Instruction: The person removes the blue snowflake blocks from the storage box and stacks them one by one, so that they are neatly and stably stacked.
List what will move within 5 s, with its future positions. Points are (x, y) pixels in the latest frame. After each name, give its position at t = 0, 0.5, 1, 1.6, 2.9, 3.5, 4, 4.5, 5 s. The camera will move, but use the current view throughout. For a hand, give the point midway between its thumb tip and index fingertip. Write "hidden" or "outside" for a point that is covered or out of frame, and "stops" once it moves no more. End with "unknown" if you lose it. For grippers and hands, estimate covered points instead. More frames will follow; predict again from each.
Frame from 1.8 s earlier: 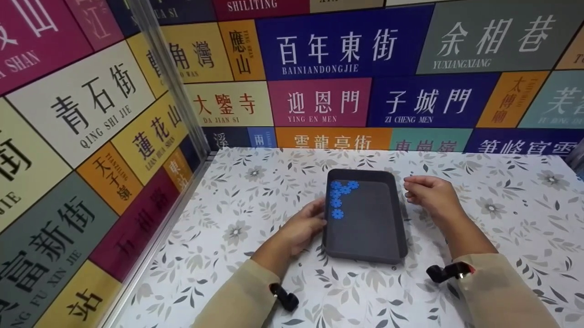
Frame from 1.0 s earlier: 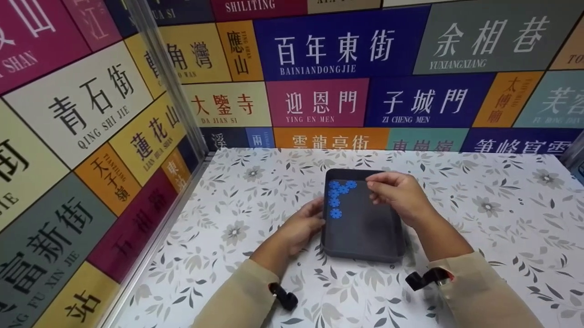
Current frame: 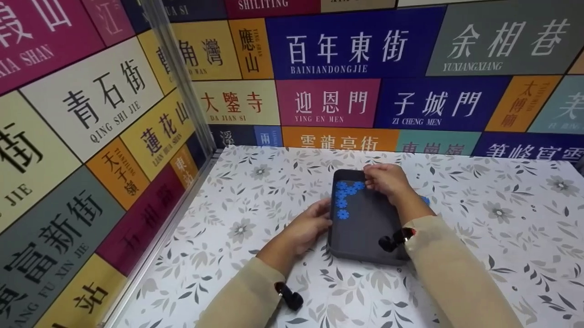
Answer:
blue snowflake block: (359, 186) (359, 186) (357, 186) (358, 186) (362, 182) (377, 157) (398, 168) (426, 183) (423, 198)
right hand: (369, 166) (366, 177) (366, 180) (367, 182) (370, 173) (387, 151) (408, 162) (434, 177) (433, 188)

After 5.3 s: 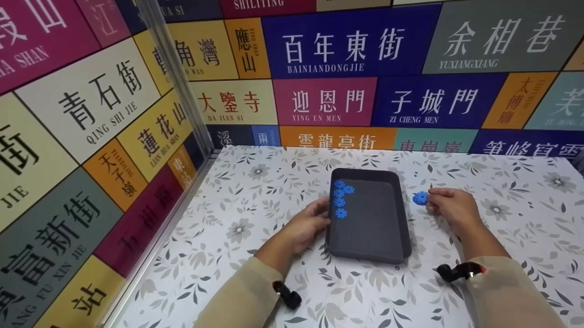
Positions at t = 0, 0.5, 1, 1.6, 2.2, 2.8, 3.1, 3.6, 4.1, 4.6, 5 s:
right hand: (431, 188) (431, 188) (418, 182) (389, 182) (371, 170) (362, 163) (362, 164) (359, 174) (355, 182) stops

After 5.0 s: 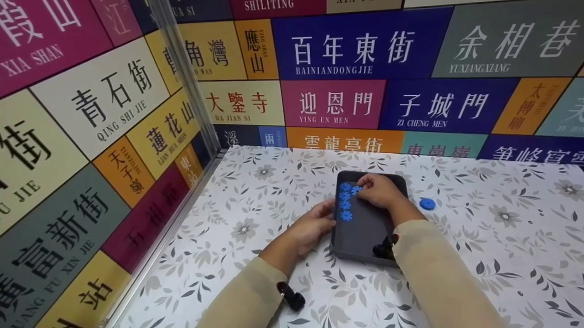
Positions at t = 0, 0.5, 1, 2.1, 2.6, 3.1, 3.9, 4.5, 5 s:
blue snowflake block: (356, 190) (356, 188) (362, 169) (427, 190) (431, 200) stops
right hand: (364, 186) (364, 178) (371, 161) (435, 182) (440, 192) (439, 194) (439, 194) (426, 184) (399, 169)

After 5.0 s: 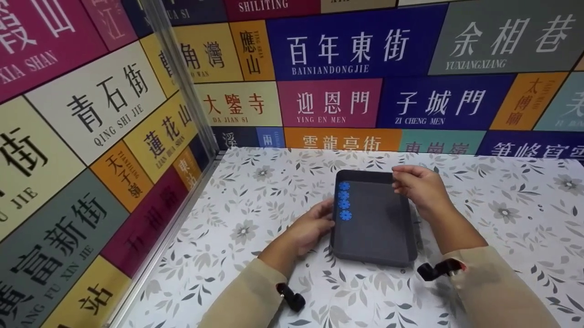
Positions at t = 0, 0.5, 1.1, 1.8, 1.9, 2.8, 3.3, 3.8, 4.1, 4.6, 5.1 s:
blue snowflake block: (346, 215) (346, 215) (346, 215) (346, 215) (346, 215) (346, 215) (344, 215) (347, 213) (349, 208) (347, 194) (372, 178)
right hand: (397, 167) (375, 157) (367, 167) (351, 200) (350, 202) (350, 209) (350, 210) (354, 207) (351, 200) (351, 183) (376, 166)

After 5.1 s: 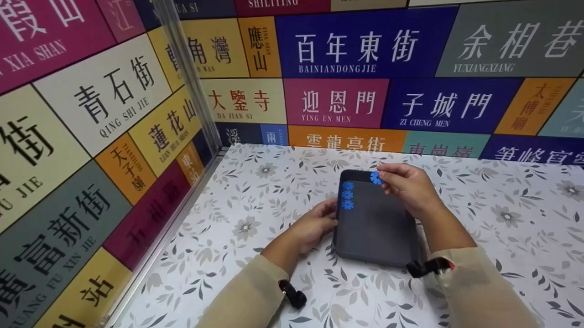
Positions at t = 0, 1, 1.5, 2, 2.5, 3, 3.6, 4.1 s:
blue snowflake block: (377, 178) (435, 192) (430, 198) stops
right hand: (381, 166) (442, 184) (438, 189) (439, 191) (440, 191) (439, 184) (410, 181) (387, 171)

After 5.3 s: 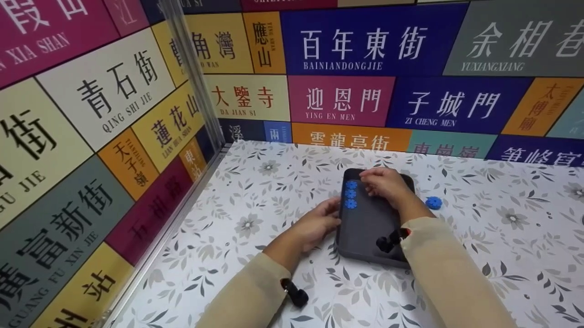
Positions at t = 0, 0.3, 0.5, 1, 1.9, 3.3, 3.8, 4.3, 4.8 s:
blue snowflake block: (351, 204) (351, 204) (351, 204) (350, 204) (353, 200) (384, 178) (427, 182) (438, 195) (435, 200)
right hand: (366, 173) (360, 184) (357, 192) (358, 198) (360, 194) (394, 170) (435, 174) (444, 185) (445, 190)

